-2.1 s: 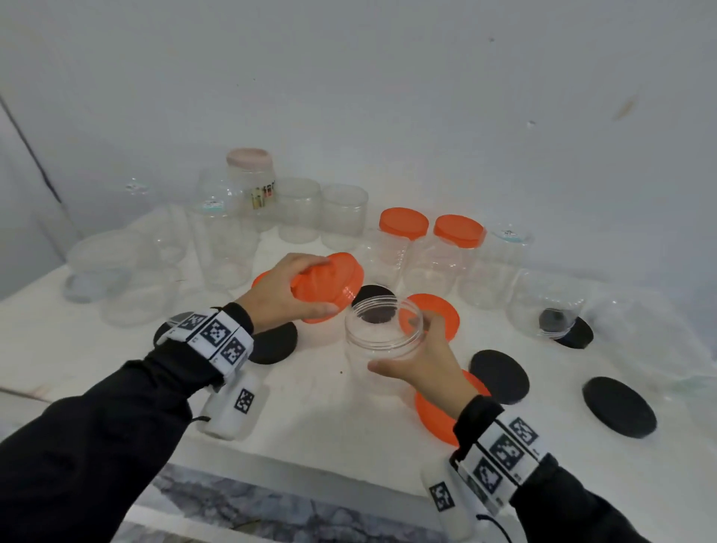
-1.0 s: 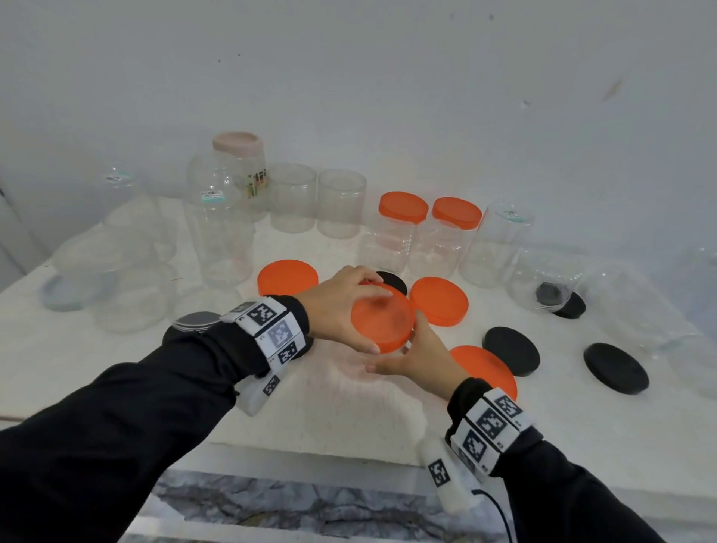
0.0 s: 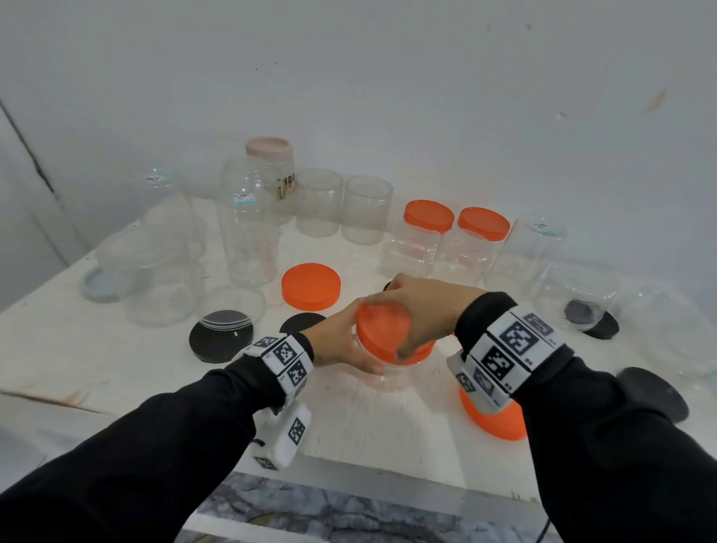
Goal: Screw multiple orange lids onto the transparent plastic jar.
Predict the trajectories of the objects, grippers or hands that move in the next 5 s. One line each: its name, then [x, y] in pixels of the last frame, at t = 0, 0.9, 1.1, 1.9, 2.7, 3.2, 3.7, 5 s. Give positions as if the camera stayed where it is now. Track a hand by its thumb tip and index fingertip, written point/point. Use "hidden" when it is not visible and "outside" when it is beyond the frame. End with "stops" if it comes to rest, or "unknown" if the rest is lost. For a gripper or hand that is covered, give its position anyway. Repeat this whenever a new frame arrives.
orange lid: [392, 333] [394, 339] [394, 339] [396, 338] [394, 335] [424, 318] [616, 259] [564, 242]
short clear plastic jar: [388, 364] [389, 369] [390, 370] [390, 369] [392, 369] [425, 342] [601, 282] [559, 260]
left hand: [384, 372]/[382, 304] [384, 375]/[387, 312] [385, 376]/[386, 311] [379, 373]/[383, 310] [380, 375]/[380, 306] [417, 359]/[415, 290] [444, 265]/[438, 226] [453, 260]/[428, 227]
right hand: [393, 356]/[356, 298] [406, 365]/[353, 317] [402, 363]/[353, 315] [402, 371]/[354, 308] [369, 351]/[374, 301] [406, 333]/[405, 275] [592, 272]/[609, 217] [555, 255]/[546, 223]

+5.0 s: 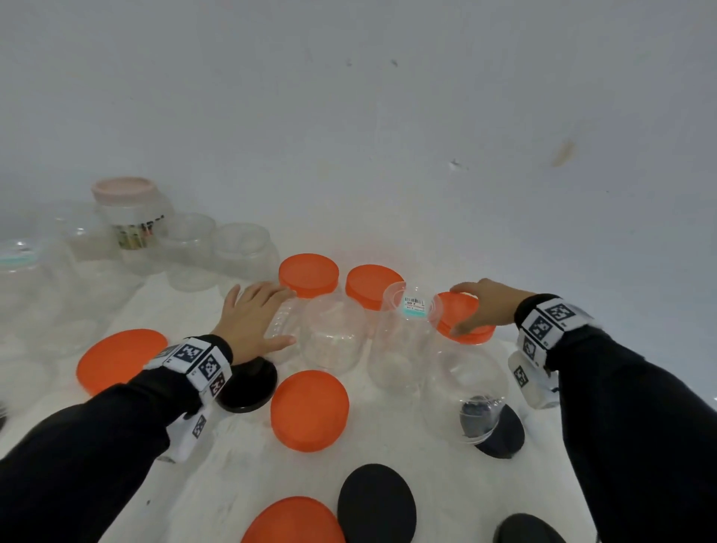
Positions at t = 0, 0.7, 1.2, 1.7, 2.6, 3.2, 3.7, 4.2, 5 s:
orange lid: [463, 317] [447, 303] [431, 304] stops
short clear plastic jar: [457, 339] [443, 328] [430, 329] hidden hidden hidden hidden hidden hidden
orange lid: [294, 525] [294, 525] [294, 525] [294, 525] outside [217, 502] [143, 446] [29, 365] [96, 363]
short clear plastic jar: [332, 333] [332, 333] [332, 333] [332, 333] [315, 334] [311, 339] [296, 331] [189, 382] [163, 428]
left hand: [296, 340]/[294, 290] [297, 338]/[294, 293] [297, 338]/[294, 290] [297, 339]/[293, 287] outside/[316, 473] unknown
right hand: [447, 334]/[450, 289] [454, 324]/[457, 298] [453, 327]/[434, 293] [432, 256]/[430, 222] [314, 359]/[324, 302] [317, 376]/[320, 295] [295, 368]/[292, 278] [164, 426]/[221, 350] [107, 477]/[199, 380]

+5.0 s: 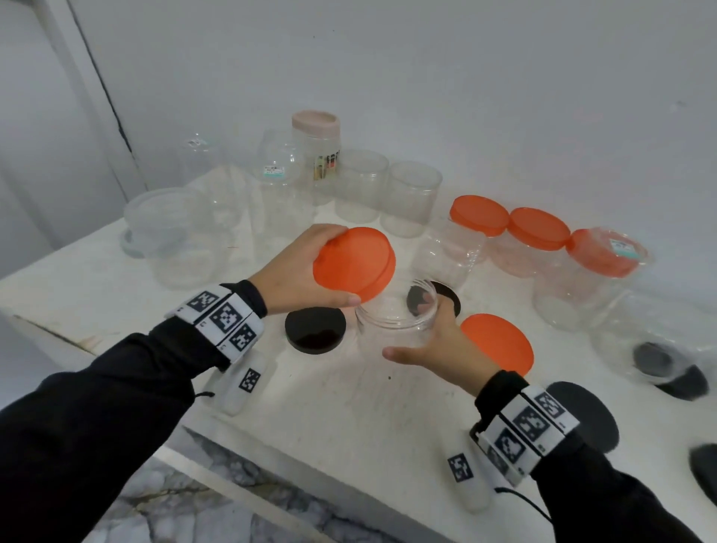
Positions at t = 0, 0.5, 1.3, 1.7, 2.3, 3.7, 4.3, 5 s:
orange lid: [354, 264] [398, 310] [389, 311] [381, 315] stops
short clear plastic jar: [395, 325] [387, 350] [384, 351] [378, 350] stops
left hand: [361, 299]/[350, 226] [393, 342]/[404, 266] [365, 365]/[369, 265] [372, 365]/[379, 292] [370, 360]/[383, 301] [371, 362]/[374, 314] [366, 363]/[382, 299] [370, 366]/[381, 300]
right hand: [380, 350]/[420, 291] [381, 368]/[406, 304] [396, 352]/[418, 257] [373, 352]/[356, 269] [375, 351]/[351, 277] [347, 331]/[363, 269] [381, 357]/[340, 297] [365, 352]/[349, 279]

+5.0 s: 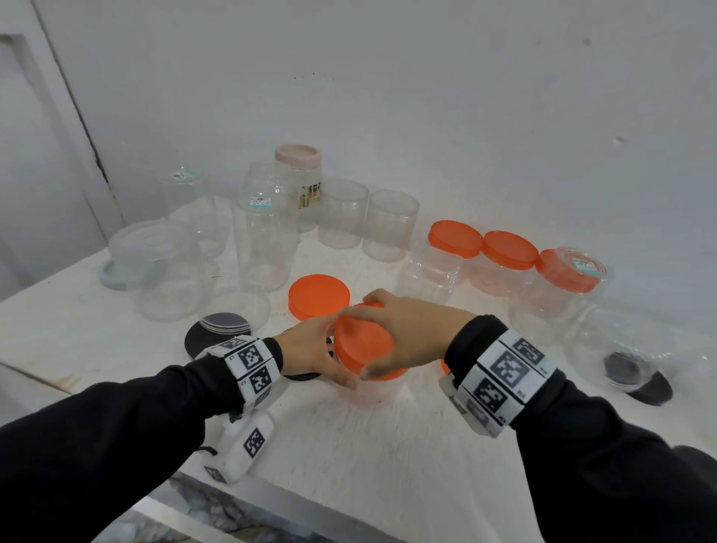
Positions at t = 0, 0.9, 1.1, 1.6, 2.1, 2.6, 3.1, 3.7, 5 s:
orange lid: [370, 341] [433, 327] [495, 307] [531, 297] [516, 293] [518, 284] [518, 275] [515, 275] [511, 276]
short clear plastic jar: [367, 377] [430, 360] [488, 346] [525, 326] [512, 322] [511, 314] [508, 303] stops
orange lid: [445, 366] [445, 366] [445, 366] [445, 366] [445, 366] [445, 366] [454, 373] [438, 358] [291, 349]
left hand: [361, 389]/[369, 324] [423, 382]/[409, 305] [472, 360]/[449, 280] [509, 329]/[485, 274] [501, 316]/[473, 271] [478, 319]/[471, 298] [478, 403]/[496, 341] [474, 396]/[481, 327] [350, 391]/[310, 312]
right hand: [357, 376]/[337, 304] [425, 360]/[433, 302] [495, 351]/[498, 292] [523, 335]/[528, 288] [510, 343]/[507, 312] [514, 305]/[500, 277] [511, 294]/[499, 269] [514, 301]/[499, 279] [415, 289]/[426, 223]

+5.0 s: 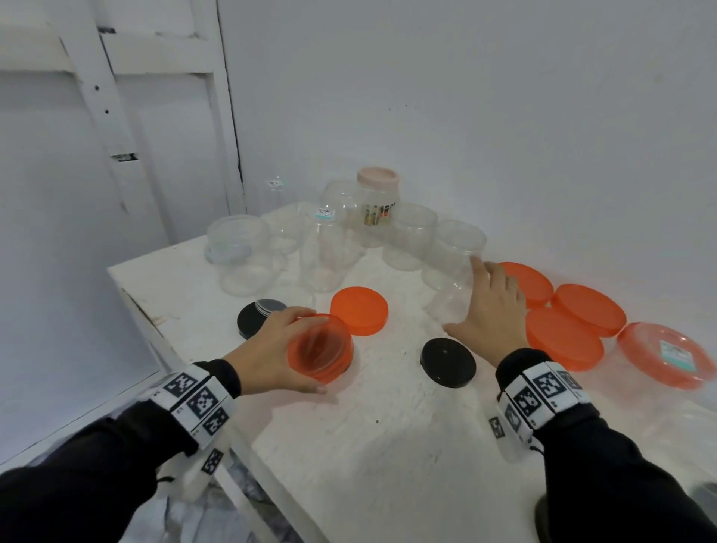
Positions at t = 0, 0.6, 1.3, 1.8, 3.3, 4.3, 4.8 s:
orange lid: [320, 347] [330, 329] [399, 347] [390, 348] [383, 356] [387, 359] [383, 352]
short clear plastic jar: [462, 300] [401, 355] [390, 384] [385, 386] [380, 393] stops
left hand: [328, 393]/[332, 316] [340, 369]/[339, 300] [403, 390]/[413, 320] [382, 406]/[377, 305] [378, 398]/[382, 334] [379, 400]/[382, 329] [384, 406]/[386, 333]
right hand: [446, 322]/[473, 258] [386, 381]/[428, 319] [384, 404]/[410, 346] [397, 395]/[418, 306] [410, 388]/[349, 336] [373, 390]/[360, 322] [364, 382]/[365, 318]

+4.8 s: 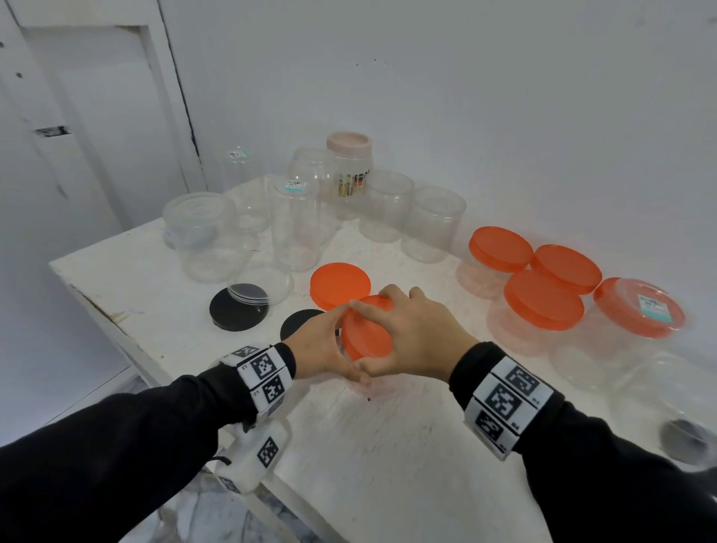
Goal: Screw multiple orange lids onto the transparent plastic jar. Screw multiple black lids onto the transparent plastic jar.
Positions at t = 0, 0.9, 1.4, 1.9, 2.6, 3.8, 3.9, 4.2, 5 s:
orange lid: [372, 333] [525, 356] [505, 319] [488, 278] [492, 282] stops
short clear plastic jar: [373, 373] [502, 392] [486, 356] [470, 312] [471, 314] [471, 314] [471, 314] [471, 314] hidden
small black lid: [440, 331] [440, 331] [440, 331] [440, 331] [429, 313] [542, 288] [550, 291] [478, 290] [488, 305]
tall clear jar with sticker: [615, 336] [615, 336] [615, 336] [615, 336] [615, 336] [544, 355] [528, 362] [481, 358] [474, 350]
left hand: [376, 385]/[371, 311] [484, 379]/[483, 312] [476, 345]/[464, 290] [462, 299]/[452, 257] [410, 338]/[422, 294] [480, 303]/[485, 240] [475, 301]/[480, 234] [432, 301]/[438, 237] [462, 316]/[464, 261]
right hand: [354, 364]/[349, 297] [506, 412]/[496, 362] [494, 360]/[482, 325] [480, 303]/[466, 273] [532, 317]/[533, 277] [587, 403]/[607, 315] [559, 409]/[587, 328] [498, 416]/[546, 375] [449, 398]/[487, 350]

